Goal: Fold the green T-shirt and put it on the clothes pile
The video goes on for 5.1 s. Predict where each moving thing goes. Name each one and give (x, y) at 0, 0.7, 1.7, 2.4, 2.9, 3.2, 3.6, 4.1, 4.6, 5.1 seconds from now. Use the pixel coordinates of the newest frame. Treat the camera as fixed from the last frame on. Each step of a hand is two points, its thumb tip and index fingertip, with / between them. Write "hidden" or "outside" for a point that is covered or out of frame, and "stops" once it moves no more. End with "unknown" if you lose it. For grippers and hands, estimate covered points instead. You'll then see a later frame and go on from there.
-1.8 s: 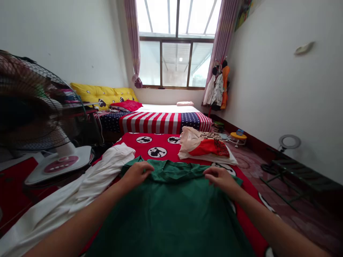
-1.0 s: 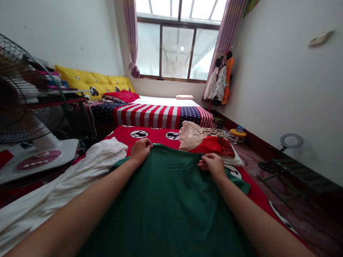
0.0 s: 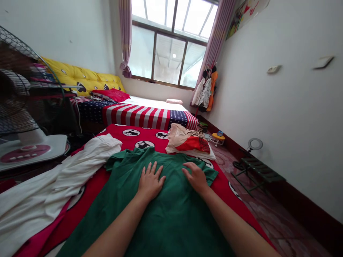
green T-shirt: (163, 203) (164, 202) (162, 200) (163, 208) (161, 199) (161, 200) (157, 200) (155, 201) (158, 201) (160, 203)
right hand: (184, 168)/(184, 164) (209, 171)/(209, 168) (198, 154)/(200, 151) (200, 179)/(207, 168) (175, 170)/(181, 162) unknown

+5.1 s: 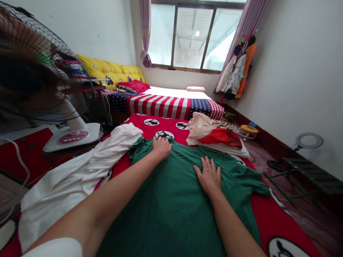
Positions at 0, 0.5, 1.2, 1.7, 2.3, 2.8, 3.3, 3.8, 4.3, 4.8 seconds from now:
green T-shirt: (180, 196) (180, 196) (176, 198) (181, 217) (182, 226) (182, 205) (182, 188) (187, 190) (176, 195) (177, 195)
left hand: (173, 145)/(171, 141) (176, 155)/(172, 143) (176, 156)/(172, 144) (177, 157)/(173, 146) (161, 192)/(158, 173) (169, 179)/(165, 163) (181, 154)/(177, 144) (176, 153)/(172, 144) (150, 168)/(152, 161) (131, 145)/(133, 145)
right hand: (197, 165)/(202, 158) (190, 162)/(201, 154) (184, 170)/(192, 156) (205, 190)/(216, 173) (231, 229)/(242, 206) (213, 194)/(221, 179) (187, 162)/(189, 151) (210, 160)/(215, 152) (174, 180)/(175, 166) (175, 179)/(176, 165)

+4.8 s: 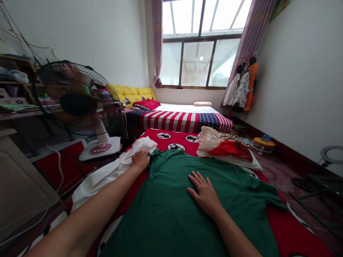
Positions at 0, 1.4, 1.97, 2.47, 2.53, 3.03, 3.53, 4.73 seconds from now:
green T-shirt: (190, 203) (194, 236) (191, 245) (191, 255) (194, 256) (210, 248) (215, 241) (210, 193)
left hand: (149, 156)/(150, 156) (135, 207)/(138, 198) outside outside outside outside outside (181, 152)/(182, 150)
right hand: (188, 188)/(188, 175) (189, 188)/(191, 177) (182, 172)/(189, 176) (188, 153)/(186, 151) (190, 151)/(188, 150) (199, 158)/(198, 160) (190, 213)/(188, 195) (208, 169)/(207, 162)

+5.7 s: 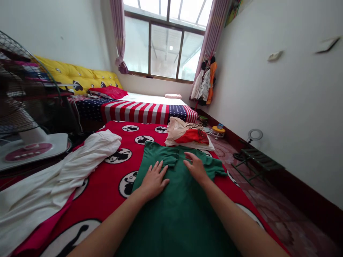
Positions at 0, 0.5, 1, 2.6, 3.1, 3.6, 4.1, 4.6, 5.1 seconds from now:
green T-shirt: (177, 196) (180, 191) (179, 194) (175, 228) (161, 223) (160, 205) (164, 185) (165, 189) (163, 188)
left hand: (168, 178)/(168, 165) (169, 179)/(169, 167) (169, 179)/(169, 168) (167, 165)/(173, 160) (162, 154)/(165, 150) (161, 150)/(162, 151) (161, 161)/(169, 153) (162, 150)/(162, 151) (165, 154)/(168, 149)
right hand: (185, 161)/(184, 153) (213, 166)/(216, 162) unknown

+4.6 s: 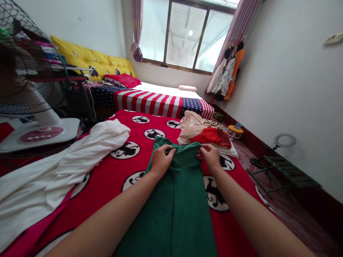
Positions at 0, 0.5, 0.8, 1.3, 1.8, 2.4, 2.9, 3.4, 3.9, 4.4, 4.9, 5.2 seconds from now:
green T-shirt: (174, 196) (173, 196) (172, 202) (168, 252) outside (176, 221) (178, 207) (179, 247) (176, 195) (174, 199) (173, 194) (174, 193)
left hand: (175, 149)/(174, 150) (179, 155)/(181, 149) (180, 160)/(177, 150) (143, 220)/(154, 194) outside (147, 213)/(150, 206) (158, 226)/(159, 191) outside/(149, 220) (158, 172)/(159, 162) (154, 163)/(157, 157) (170, 167)/(165, 152) (166, 164)/(159, 150)
right hand: (199, 148)/(199, 147) (188, 156)/(186, 149) (187, 157)/(190, 148) (211, 244)/(202, 217) outside (212, 232)/(201, 220) (201, 227)/(195, 207) outside/(205, 230) (198, 174)/(202, 163) (205, 172)/(205, 161) (180, 166)/(188, 155) (186, 164)/(199, 156)

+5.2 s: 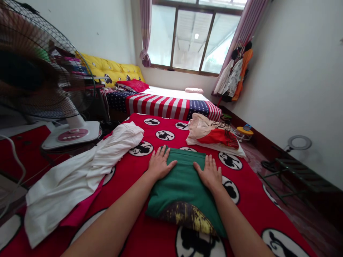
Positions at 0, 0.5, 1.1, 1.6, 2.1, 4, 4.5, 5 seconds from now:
green T-shirt: (184, 187) (186, 185) (186, 185) (184, 183) (184, 189) (216, 156) (220, 180) (230, 204)
left hand: (177, 160)/(170, 148) (171, 163)/(172, 159) (175, 173)/(175, 163) (181, 200)/(184, 179) (178, 164)/(173, 151) (166, 152)/(188, 156) (182, 164)/(194, 166) (203, 198)/(202, 192)
right hand: (194, 161)/(207, 155) (159, 220)/(161, 215) (157, 223)/(156, 225) (187, 204)/(193, 182) (192, 163)/(197, 153) unknown

